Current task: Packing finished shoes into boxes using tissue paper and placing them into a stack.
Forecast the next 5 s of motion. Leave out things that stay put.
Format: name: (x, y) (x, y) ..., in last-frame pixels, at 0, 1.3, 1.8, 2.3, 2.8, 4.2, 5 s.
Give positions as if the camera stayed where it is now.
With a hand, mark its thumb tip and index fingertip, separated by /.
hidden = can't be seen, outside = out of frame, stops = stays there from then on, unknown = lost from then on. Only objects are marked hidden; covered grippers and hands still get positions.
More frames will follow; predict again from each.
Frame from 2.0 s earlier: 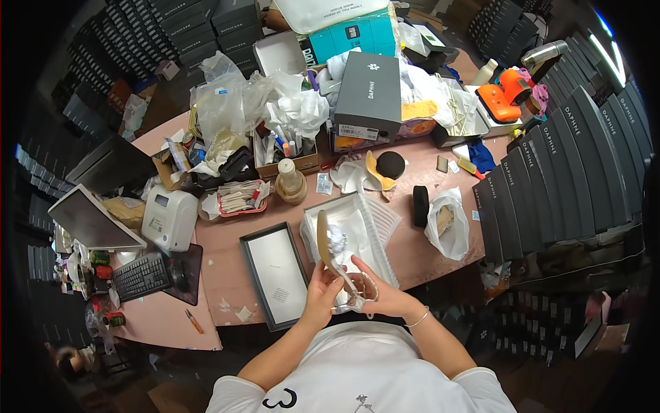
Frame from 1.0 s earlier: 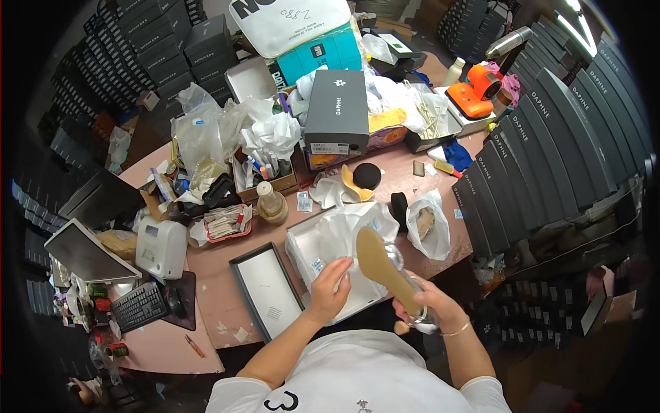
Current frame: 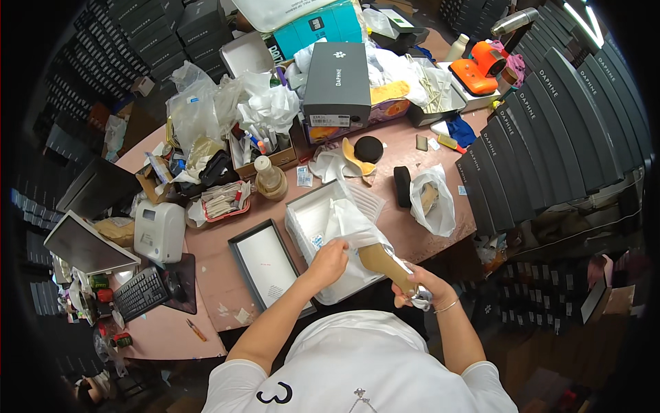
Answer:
silver heeled sandal with tan sole: (392, 272) (382, 262) (383, 278) hidden hidden hidden hidden
white fabric shoe bag: (353, 233) (354, 230) (351, 226) (377, 241) (309, 227) hidden hidden
sandal wrapped in a white bag: (432, 199) (432, 199) (432, 199) (432, 199) (432, 199) (428, 188) (355, 218)
striped translucent tissue sheet: (366, 203) (366, 203) (366, 203) (366, 203) (366, 203) (355, 230) (365, 205)
left hand: (346, 253)/(347, 249) (347, 244)/(352, 226) (362, 272)/(371, 255) (379, 314)/(397, 296) (291, 238)/(297, 225) (348, 264)/(341, 254) (361, 245)/(371, 240)
right hand: (410, 275)/(388, 269) (399, 267)/(380, 262) (383, 251)/(365, 244) (359, 226)/(344, 214) (353, 253)/(336, 253) (422, 215)/(429, 190) (379, 273)/(365, 270)

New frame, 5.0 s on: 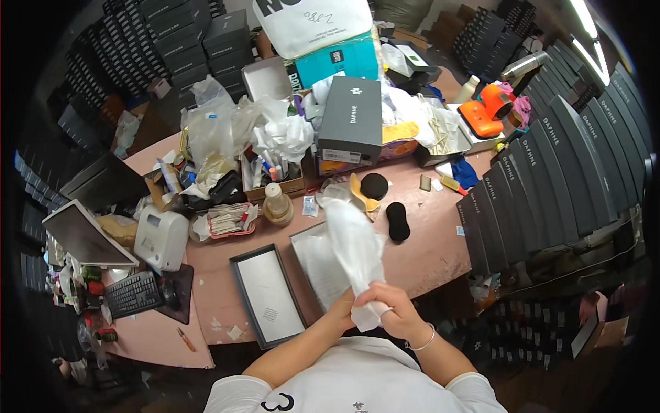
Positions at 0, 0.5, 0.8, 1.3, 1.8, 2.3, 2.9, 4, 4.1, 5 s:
sandal wrapped in a white bag: (357, 253) (330, 268) (328, 256) (325, 256) (331, 258) hidden hidden hidden hidden hidden
grey shoebox base with white interior: (328, 268) (328, 268) (328, 268) (328, 268) (328, 268) (328, 268) (324, 276) (621, 202) (621, 202) hidden
grey Daphne shoebox lid: (268, 295) (268, 295) (268, 295) (268, 295) (268, 295) (264, 290) (326, 268) (646, 194) (646, 194) hidden
striped translucent tissue sheet: (328, 263) (328, 263) (328, 263) (364, 249) (368, 259) (326, 270) hidden hidden hidden hidden
left hand: (359, 278)/(369, 274) (304, 266)/(289, 240) (349, 282)/(333, 274) (353, 291)/(329, 271) (315, 296)/(301, 283) (278, 318)/(276, 319) (303, 279)/(299, 270) (613, 276)/(618, 245) (593, 343)/(605, 329) outside
right hand: (376, 306)/(362, 302) (362, 303)/(361, 286) (353, 292)/(358, 278) (374, 254)/(376, 260) (364, 276)/(367, 256) (326, 299)/(310, 260) (342, 255)/(350, 258) (632, 237)/(626, 215) (599, 256)/(598, 240) (348, 307)/(336, 291)

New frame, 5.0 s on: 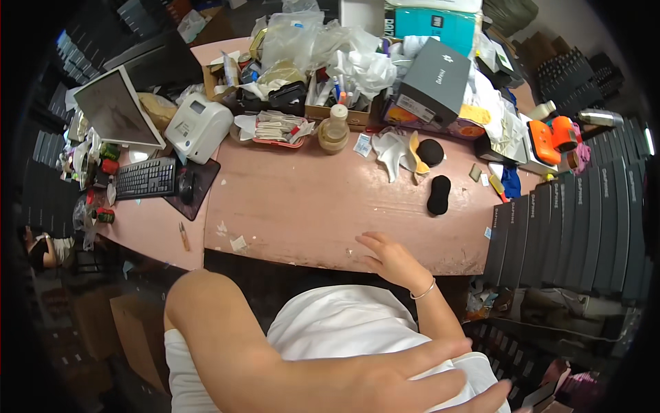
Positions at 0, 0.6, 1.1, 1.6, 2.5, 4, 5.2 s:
grey shoebox base with white interior: (423, 112) (418, 115) (396, 221) (368, 233) (374, 230) (379, 213) (379, 213)
grey Daphne shoebox lid: (437, 76) (438, 80) (397, 208) (368, 216) (369, 220) (273, 212) (285, 225)
striped translucent tissue sheet: hidden hidden hidden hidden hidden (362, 222) (422, 214)
left hand: outside/(467, 410) (386, 267)/(385, 238) (365, 241)/(362, 231) (328, 227)/(340, 231) (341, 244)/(338, 249) (290, 242)/(282, 236) (326, 219)/(328, 217)
right hand: (369, 254)/(364, 234) (450, 101)/(444, 107) (422, 251)/(416, 235) (392, 241)/(394, 238) (401, 245)/(398, 237) (384, 251)/(390, 240) (426, 241)/(424, 242)

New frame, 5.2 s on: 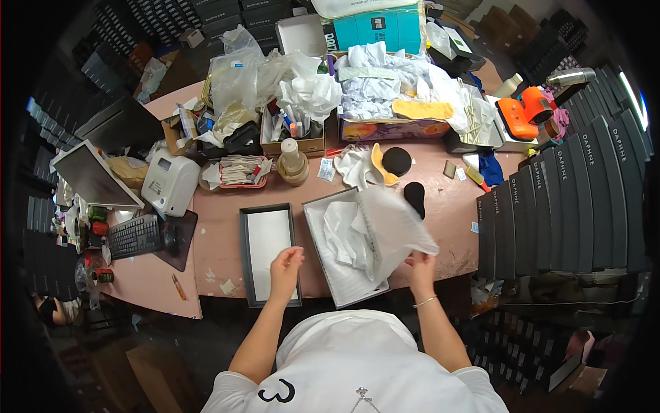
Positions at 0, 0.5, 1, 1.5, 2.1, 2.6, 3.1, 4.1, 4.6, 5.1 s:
striped translucent tissue sheet: (394, 229) (407, 221) stops
white fabric shoe bag: (346, 233) (341, 228) (295, 229) (283, 253) (277, 265) (311, 297) (302, 309) (299, 317) (291, 324) (311, 313)
silver heeled sandal with tan sole: hidden hidden hidden (256, 201) (360, 266) (333, 272) (335, 292) (323, 297) (315, 302) (328, 286)
left hand: (301, 252)/(304, 249) (350, 287)/(348, 281) (298, 252)/(314, 245) (274, 261)/(290, 250) (237, 252)/(238, 258) (325, 267)/(298, 230) (328, 292)/(317, 237) (317, 292)/(288, 246) (299, 292)/(278, 259) (323, 281)/(289, 241)
right hand: (409, 252)/(406, 253) (352, 240)/(348, 213) (325, 256)/(334, 211) (322, 302)/(324, 296) (378, 259)/(379, 237) (357, 282)/(358, 263) (343, 295)/(335, 264) (324, 287)/(317, 269) (315, 291)/(306, 280) (345, 341)/(339, 273)

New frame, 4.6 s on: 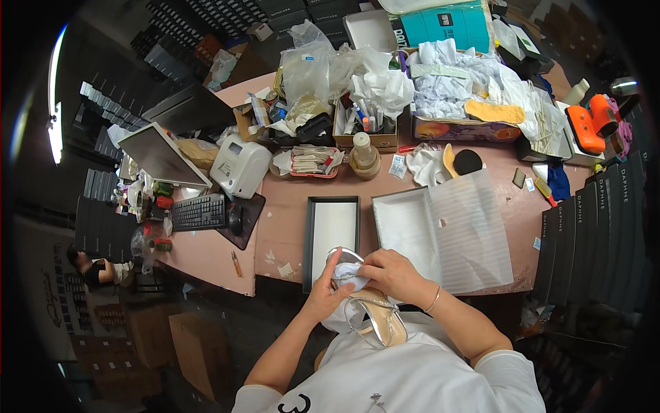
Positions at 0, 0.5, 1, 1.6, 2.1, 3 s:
white fabric shoe bag: (338, 315) (361, 307) (368, 264) (373, 234) (370, 216) (337, 236)
silver heeled sandal with tan sole: (367, 296) (383, 283) (427, 249) (457, 256) (444, 255) (372, 275)
left hand: (353, 284)/(338, 250) (378, 277)/(351, 233) (361, 211)/(372, 200) (384, 293)/(387, 269) (367, 229)/(372, 219) (339, 261)/(337, 244)
right hand: (369, 286)/(362, 274) (386, 340)/(396, 271) (429, 288)/(443, 243) (454, 281)/(465, 244) (478, 262)/(432, 251) (375, 291)/(370, 255)

